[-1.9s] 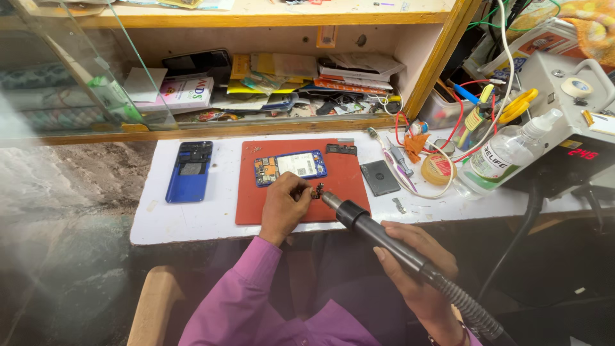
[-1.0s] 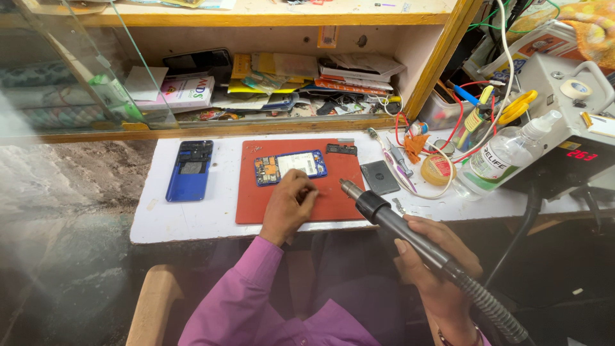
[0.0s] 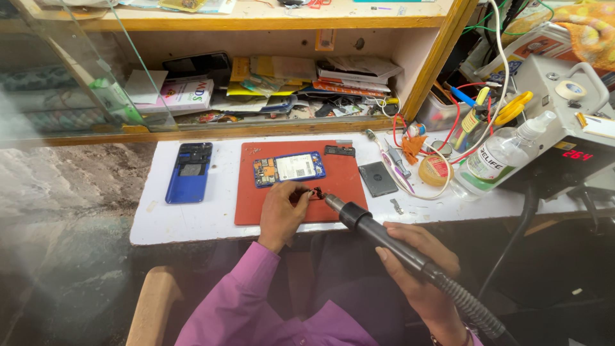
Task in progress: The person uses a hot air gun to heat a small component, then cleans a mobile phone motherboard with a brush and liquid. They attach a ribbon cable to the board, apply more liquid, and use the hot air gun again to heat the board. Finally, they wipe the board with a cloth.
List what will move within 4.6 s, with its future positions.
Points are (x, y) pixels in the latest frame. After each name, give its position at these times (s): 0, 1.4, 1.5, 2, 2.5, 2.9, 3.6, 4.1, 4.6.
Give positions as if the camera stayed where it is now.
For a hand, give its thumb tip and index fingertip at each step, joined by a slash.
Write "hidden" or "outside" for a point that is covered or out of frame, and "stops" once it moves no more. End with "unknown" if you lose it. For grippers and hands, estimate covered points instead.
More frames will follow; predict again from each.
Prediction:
black hot air gun handle: (382, 237) (375, 242) (374, 242) (375, 239) (377, 237) (377, 243) (374, 242) outside outside
right hand: (381, 249)/(391, 230) (378, 251)/(386, 233) (378, 251)/(385, 232) (379, 251)/(389, 231) (380, 249)/(390, 232) (378, 251)/(386, 232) (376, 250)/(385, 231) outside outside

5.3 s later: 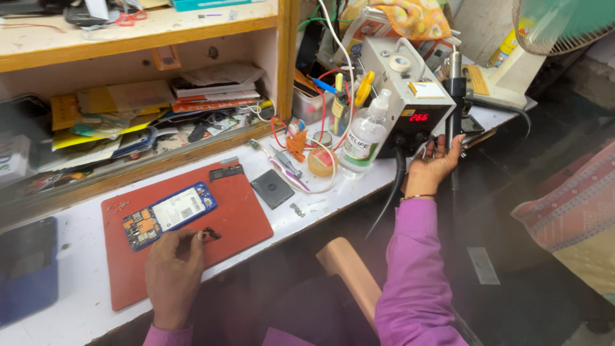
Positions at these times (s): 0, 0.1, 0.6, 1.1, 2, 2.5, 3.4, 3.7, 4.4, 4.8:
small black circuit board: (211, 234) (209, 236) (207, 231) (207, 234) (209, 230) (206, 233) (208, 224) (202, 207) stops
left hand: (199, 235)/(194, 237) (200, 235)/(194, 237) (193, 230)/(194, 236) (195, 233)/(198, 234) (204, 235)/(198, 227) (194, 233)/(194, 226) (200, 229)/(197, 228) (194, 211)/(189, 201) (191, 210)/(186, 202) (189, 211)/(179, 200)
right hand: (461, 139)/(454, 138) (462, 137)/(449, 138) (415, 166)/(406, 171) (218, 234)/(220, 221) (217, 227)/(210, 215) (215, 242)/(204, 224) (209, 230)/(204, 218) (212, 212)/(204, 199) (208, 210)/(206, 214) (209, 211)/(206, 213)

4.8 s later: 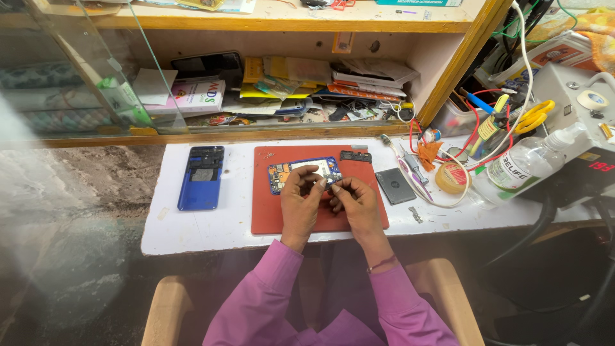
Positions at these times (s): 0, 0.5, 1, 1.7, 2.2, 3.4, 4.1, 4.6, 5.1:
small black circuit board: (332, 182) (333, 181) (331, 183) (331, 186) (351, 179) (360, 165) (350, 172) (350, 168) (352, 153)
opened blue phone with white battery: (304, 173) (304, 173) (304, 173) (304, 173) (305, 175) (316, 163) (309, 164) stops
left hand: (323, 181)/(318, 169) (323, 182)/(315, 167) (321, 183)/(312, 167) (321, 183)/(315, 170) (322, 175)/(311, 164) (325, 139)/(319, 133) (310, 132)/(306, 125) (308, 133)/(303, 124) (308, 137)/(301, 123)
right hand: (335, 188)/(331, 189) (329, 192)/(330, 188) (340, 195)/(334, 191) (332, 191)/(335, 180) (352, 185)/(353, 180) (363, 175)/(367, 165) (357, 178)/(358, 168) (359, 180)/(359, 174) (360, 168)/(367, 156)

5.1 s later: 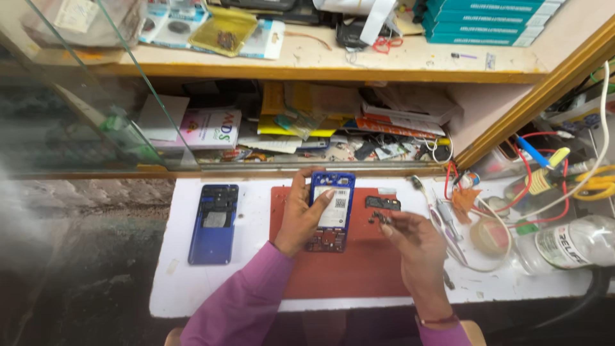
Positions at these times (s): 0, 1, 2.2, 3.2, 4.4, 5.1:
small black circuit board: (381, 219) (359, 248) (355, 261) stops
white and purple toothbrush: (439, 218) (439, 218) (399, 199) (385, 195) (378, 194) (395, 196)
right hand: (388, 230)/(396, 216) (370, 240)/(375, 225) (415, 223)/(412, 205) (393, 209)/(388, 196) (392, 206)/(382, 193) (404, 206)/(401, 196)

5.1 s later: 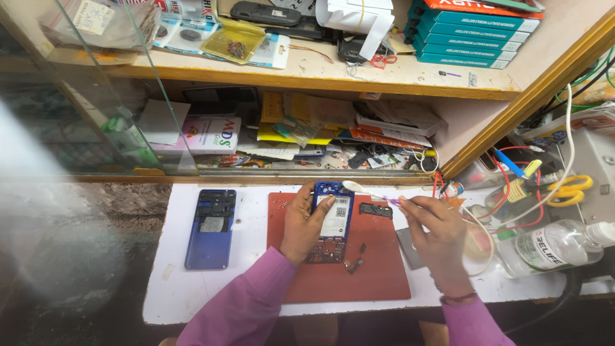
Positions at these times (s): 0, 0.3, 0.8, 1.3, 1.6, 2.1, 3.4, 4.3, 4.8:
opened blue phone with white battery: (331, 222) (330, 221) (345, 225) (346, 225) (340, 221) (337, 222) (332, 226) (331, 227) (333, 219)
white and purple toothbrush: (392, 201) (408, 204) (418, 214) (416, 208) (419, 214) (380, 211) (370, 222) (370, 224) (441, 225)
left hand: (333, 198)/(331, 185) (331, 198)/(330, 185) (345, 214)/(344, 196) (345, 215)/(344, 198) (339, 207)/(337, 191) (336, 206)/(333, 187) (324, 194)/(326, 188) stops
right hand: (401, 210)/(398, 200) (416, 210)/(414, 199) (433, 224)/(431, 212) (432, 222)/(426, 210) (426, 226)/(429, 214) (398, 222)/(393, 210) (380, 231)/(379, 219) (383, 238)/(383, 226) (449, 238)/(454, 234)

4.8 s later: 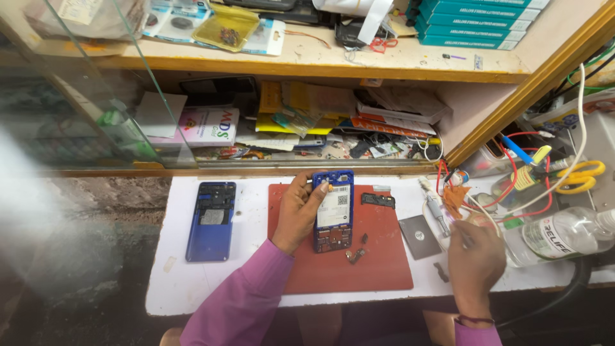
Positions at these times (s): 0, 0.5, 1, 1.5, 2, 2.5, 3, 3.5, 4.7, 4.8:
small black circuit board: (357, 254) (357, 254) (359, 249) (381, 203) (346, 180) (332, 182) (333, 184) (330, 187) (336, 205) (336, 206)
white and purple toothbrush: (445, 216) (436, 225) stops
left hand: (325, 186)/(328, 176) (326, 188)/(328, 173) (326, 187)/(329, 169) (327, 190)/(328, 169) (320, 185)/(331, 173) (319, 184)/(330, 174) (322, 187)/(329, 179) (321, 187)/(324, 174) (329, 204)/(332, 196) (330, 207)/(333, 199)
right hand: (453, 229)/(458, 225) (381, 248)/(377, 235) (370, 254)/(366, 249) (390, 210)/(384, 203) (362, 188)/(358, 172) (345, 190)/(340, 174) (345, 191)/(346, 178) (339, 191)/(339, 177) (346, 208)/(352, 192) (347, 211)/(353, 191)

